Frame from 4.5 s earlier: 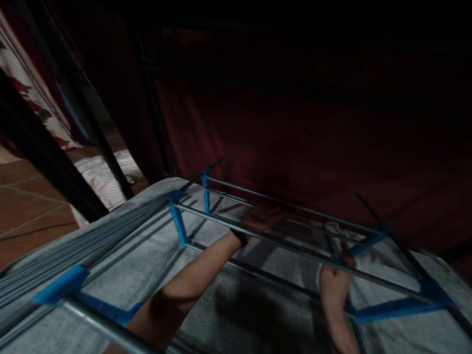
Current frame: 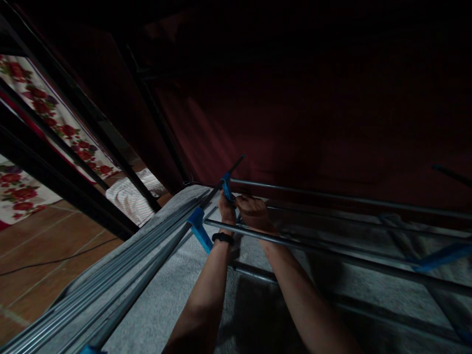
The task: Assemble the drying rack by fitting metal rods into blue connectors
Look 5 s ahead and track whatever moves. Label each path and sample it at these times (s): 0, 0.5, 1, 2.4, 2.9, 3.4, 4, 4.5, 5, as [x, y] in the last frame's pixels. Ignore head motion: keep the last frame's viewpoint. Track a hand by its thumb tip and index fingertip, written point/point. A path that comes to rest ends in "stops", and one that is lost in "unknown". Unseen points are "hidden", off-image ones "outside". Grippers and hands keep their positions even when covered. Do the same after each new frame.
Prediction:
metal drying rack frame with blue connectors: [324, 258] [326, 258] [332, 261] [332, 261] [334, 250] [327, 254] [328, 255] [334, 253] [333, 253]
left hand: [225, 191]/[231, 198] [223, 196]/[229, 201] [231, 224]/[224, 213] [144, 192]/[153, 195] [238, 171]/[238, 180] [238, 171]/[235, 179] [239, 171]/[237, 183] [236, 164]/[238, 181] unknown
right hand: [237, 202]/[237, 203] [239, 205]/[235, 198] [279, 241]/[268, 233] outside/[430, 299] [258, 185]/[255, 176] [254, 190]/[242, 185] [254, 191]/[241, 186] [245, 191]/[239, 182] [231, 241]/[227, 237]

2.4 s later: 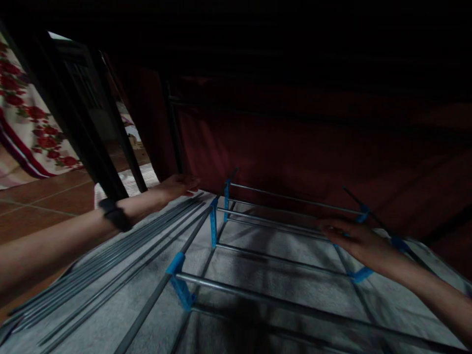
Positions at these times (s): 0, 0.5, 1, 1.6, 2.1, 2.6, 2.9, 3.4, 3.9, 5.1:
left hand: [195, 183]/[199, 185] [235, 179]/[235, 185] [235, 180]/[233, 184] [236, 180]/[233, 188] [237, 174]/[236, 186] unknown
right hand: [322, 233]/[314, 227] [250, 189]/[247, 184] [246, 193]/[238, 189] [245, 194]/[237, 190] [242, 192]/[237, 186] [233, 220]/[229, 219] stops

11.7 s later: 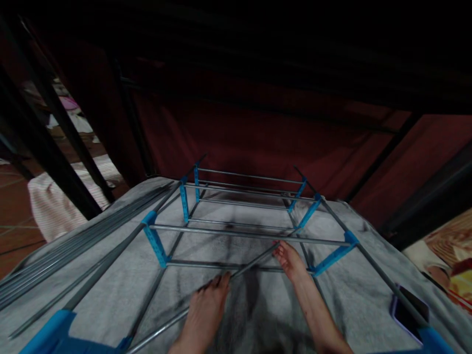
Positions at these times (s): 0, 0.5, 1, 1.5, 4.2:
thin metal rod: [232, 275] [257, 233] [256, 219] [256, 215] [256, 205]
left hand: [220, 290]/[230, 276] [238, 241]/[246, 236] [238, 219]/[241, 219] [236, 213]/[239, 212] [231, 204]/[237, 202]
right hand: [278, 240]/[279, 245] [290, 236]/[291, 234] unknown

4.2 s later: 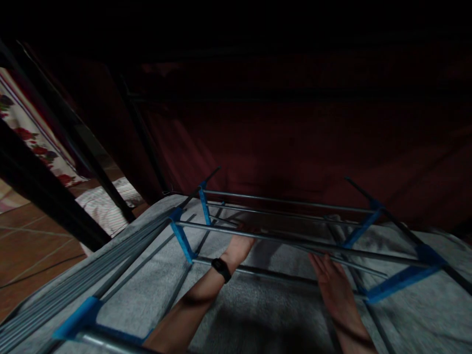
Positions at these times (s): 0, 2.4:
metal drying rack frame with blue connectors: [284, 246] [265, 244]
thin metal rod: [291, 244] [250, 222]
left hand: [253, 238]/[261, 233] [327, 238]/[334, 236]
right hand: [329, 259]/[327, 255] [357, 224]/[350, 230]

